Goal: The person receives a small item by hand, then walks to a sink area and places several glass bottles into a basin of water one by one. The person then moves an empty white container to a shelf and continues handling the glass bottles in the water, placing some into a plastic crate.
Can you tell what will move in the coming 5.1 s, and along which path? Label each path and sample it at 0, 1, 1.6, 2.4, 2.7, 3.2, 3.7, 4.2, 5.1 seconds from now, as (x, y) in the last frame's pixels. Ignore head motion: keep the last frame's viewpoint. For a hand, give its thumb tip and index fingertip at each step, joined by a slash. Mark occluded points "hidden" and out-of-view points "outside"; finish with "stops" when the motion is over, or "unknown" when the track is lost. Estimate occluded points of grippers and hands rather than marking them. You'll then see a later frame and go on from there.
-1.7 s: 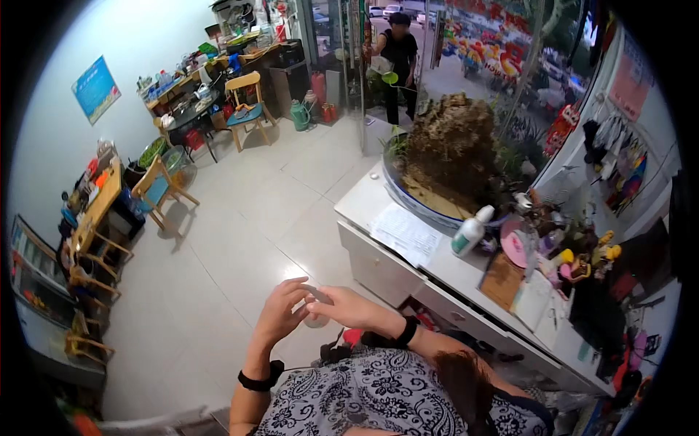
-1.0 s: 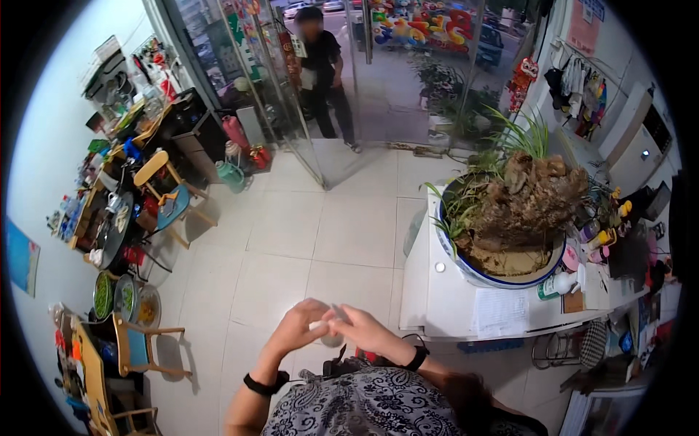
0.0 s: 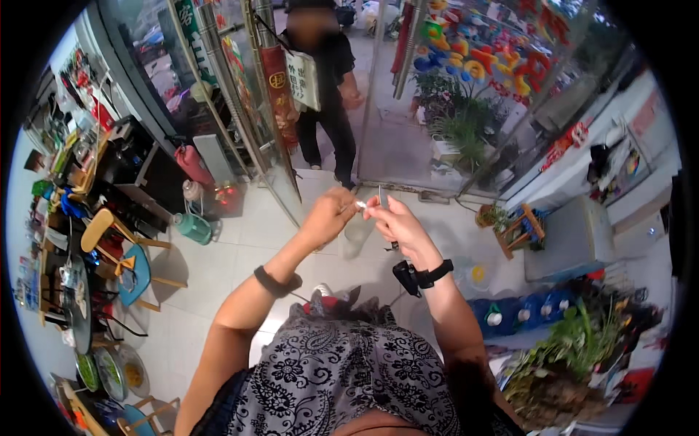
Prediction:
small knife: (382, 199) (353, 105) (285, 201) (215, 332) (168, 434) outside hidden hidden hidden
small filled plastic bag: (356, 230) (346, 124) (347, 133) hidden hidden hidden hidden hidden hidden
left hand: (359, 203)/(357, 205) (338, 113)/(337, 115) (340, 189)/(340, 189) (213, 422)/(214, 418) outside unknown
right hand: (374, 205)/(374, 204) (350, 112)/(349, 111) (359, 146)/(356, 148) (216, 333)/(218, 336) outside (162, 431)/(165, 431) outside unknown

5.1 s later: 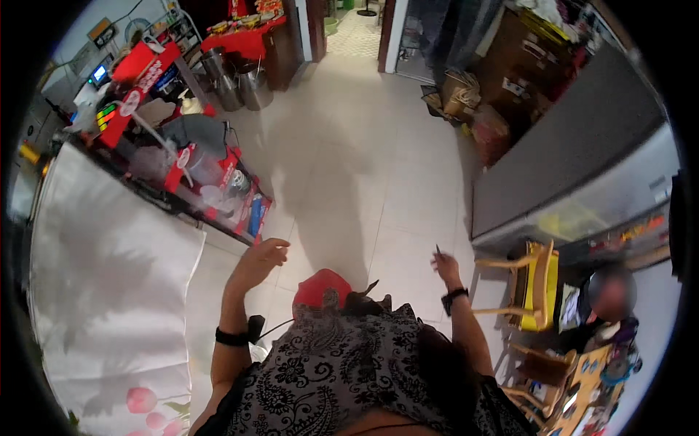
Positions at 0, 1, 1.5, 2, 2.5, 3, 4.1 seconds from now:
small knife: (439, 252) (410, 58) outside outside outside outside outside
left hand: (286, 253)/(289, 248) (327, 31)/(326, 33) (329, 1)/(328, 2) outside outside outside outside
right hand: (436, 258)/(435, 259) (409, 59)/(408, 60) outside outside outside outside outside

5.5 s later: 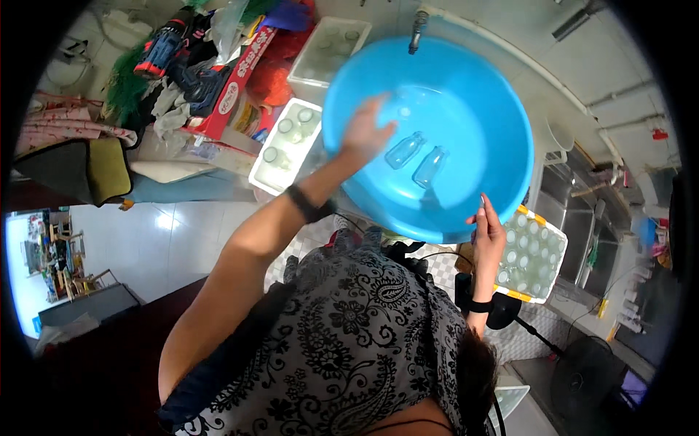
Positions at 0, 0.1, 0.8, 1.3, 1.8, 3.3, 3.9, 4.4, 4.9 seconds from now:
small knife: (482, 199) (477, 193) (400, 186) (422, 143) (467, 161) (480, 160) (440, 146) (405, 126) (433, 135)
clear glass bottle: (275, 158) (275, 158) (269, 160) (363, 148) (446, 183) (395, 128) (408, 139) stops
clear glass bottle: (289, 131) (289, 131) (289, 131) (289, 131) (289, 131) (289, 131) (282, 127) (312, 127) (415, 177)
left hand: (389, 127)/(376, 99) (315, 131)/(297, 116) (297, 148)/(270, 143) (368, 128)/(362, 114) (456, 167)/(447, 174) (396, 110)/(389, 88) (291, 135)/(275, 120) (313, 97)/(321, 93) (430, 139)/(424, 156)
right hand: (480, 209)/(482, 194) (474, 204)/(475, 188) (406, 198)/(404, 183) (430, 174)/(426, 145) (474, 189)/(472, 162) (481, 169)/(479, 156) (446, 160)/(442, 145) (419, 156)/(410, 127) (453, 166)/(447, 136)

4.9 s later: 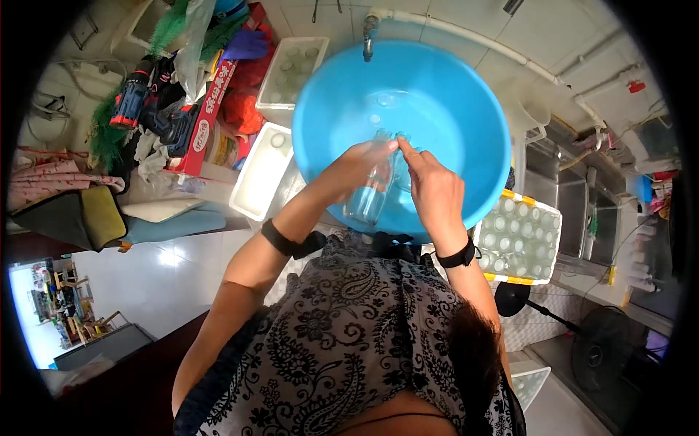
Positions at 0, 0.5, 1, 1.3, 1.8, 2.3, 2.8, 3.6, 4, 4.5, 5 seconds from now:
small knife: (399, 141) (469, 155) (442, 165) (413, 155) (377, 128) (448, 124) (442, 159) (447, 153) (421, 126) (404, 134) (427, 149)
clear glass bottle: (374, 183) (351, 148) (360, 145) stops
clear glass bottle: (278, 143) (278, 143) (277, 141) (270, 143) (357, 179) (365, 196) (351, 134) (363, 138) stops
clear glass bottle: hidden hidden hidden hidden hidden hidden hidden (283, 84) (309, 78) (379, 175) (376, 188)
left hand: (395, 144)/(394, 162) (370, 126)/(343, 118) (281, 148)/(275, 133) (279, 145)/(265, 135) (366, 139)/(376, 141) (380, 156)/(377, 165) (365, 134)/(355, 130) (286, 89)/(281, 83) (296, 71)/(284, 44) (386, 133)/(392, 124) (395, 161)/(391, 153)
right hand: (424, 167)/(413, 139) (478, 169)/(478, 155) (448, 177)/(446, 161) (420, 170)/(414, 153) (398, 163)/(379, 129) (450, 147)/(444, 126) (448, 166)/(446, 154) (451, 166)/(450, 151) (429, 145)/(424, 123) (421, 165)/(409, 136) (443, 167)/(436, 149)

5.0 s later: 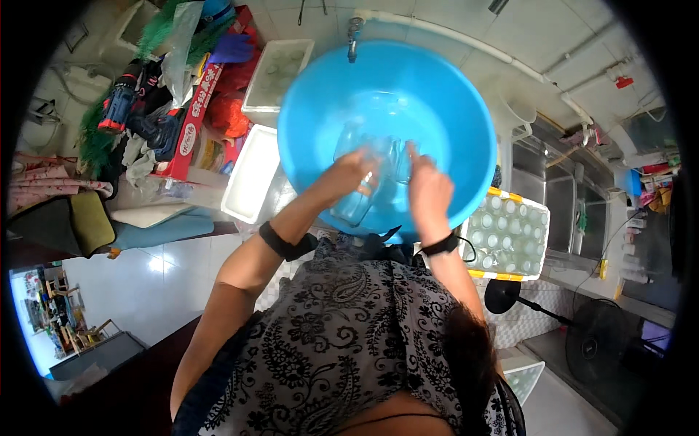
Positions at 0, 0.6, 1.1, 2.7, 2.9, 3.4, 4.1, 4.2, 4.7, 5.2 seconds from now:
small knife: (410, 147) (431, 180) (422, 171) (498, 139) (502, 152) (475, 185) (442, 152) (437, 148) (383, 110) (410, 140)
clear glass bottle: (360, 187) (329, 138) stops
clear glass bottle: hidden hidden (265, 96) (381, 182) (367, 142) (360, 103) stops
clear glass bottle: hidden hidden hidden hidden hidden hidden (273, 85) (270, 80) (360, 142) (377, 173)
left hand: (379, 160)/(374, 153) (332, 115)/(329, 105) (285, 108)/(282, 99) (396, 152)/(381, 131) (382, 107)/(365, 94) (361, 92)/(352, 83) (290, 90)/(285, 80) (282, 80)/(274, 66) (349, 100)/(365, 94) (397, 141)/(384, 135)
right hand: (427, 165)/(420, 147) (433, 188)/(431, 177) (427, 181)/(426, 170) (488, 150)/(488, 136) (502, 163)/(504, 150) (476, 194)/(476, 183) (445, 164)/(444, 150) (441, 161)/(440, 147) (397, 135)/(386, 109) (430, 158)/(422, 139)

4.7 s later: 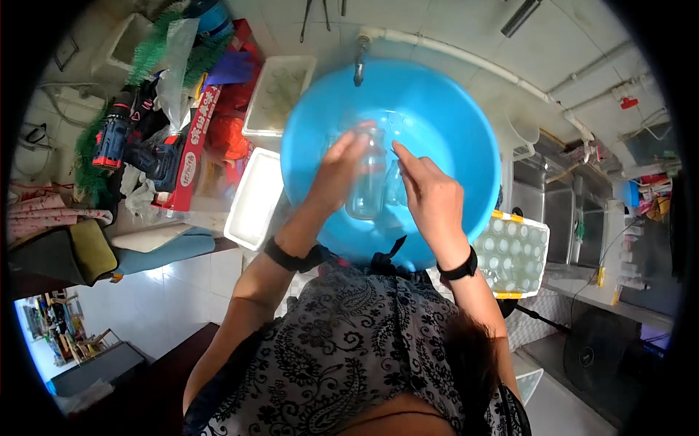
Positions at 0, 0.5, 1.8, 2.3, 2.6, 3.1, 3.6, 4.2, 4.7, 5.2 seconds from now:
small knife: (394, 146) (417, 171) (471, 198) (451, 187) (416, 150) (416, 172) (507, 191) (494, 207) (441, 189) (403, 152)
clear glass bottle: (367, 174) (385, 203) (387, 153) (387, 153) (387, 153) (387, 153) (387, 153) (387, 153) (387, 153) hidden
clear glass bottle: hidden hidden (277, 98) (268, 94) (320, 131) (386, 204) (407, 140) stops
clear glass bottle: hidden hidden hidden hidden hidden hidden hidden hidden (287, 86) (335, 117)
left hand: (358, 134)/(373, 124) (405, 173)/(389, 163) (290, 97)/(286, 98) (272, 93)/(261, 73) (283, 88)/(303, 76) (400, 164)/(403, 165) (428, 140)/(427, 116) (357, 91)/(356, 82) (297, 91)/(295, 83) (308, 89)/(318, 81)
right hand: (407, 172)/(397, 146) (436, 189)/(429, 169) (472, 211)/(473, 197) (454, 203)/(454, 186) (426, 171)/(419, 149) (430, 197)/(420, 175) (507, 207)/(510, 192) (495, 217)/(495, 205) (445, 203)/(444, 187) (411, 171)/(406, 149)

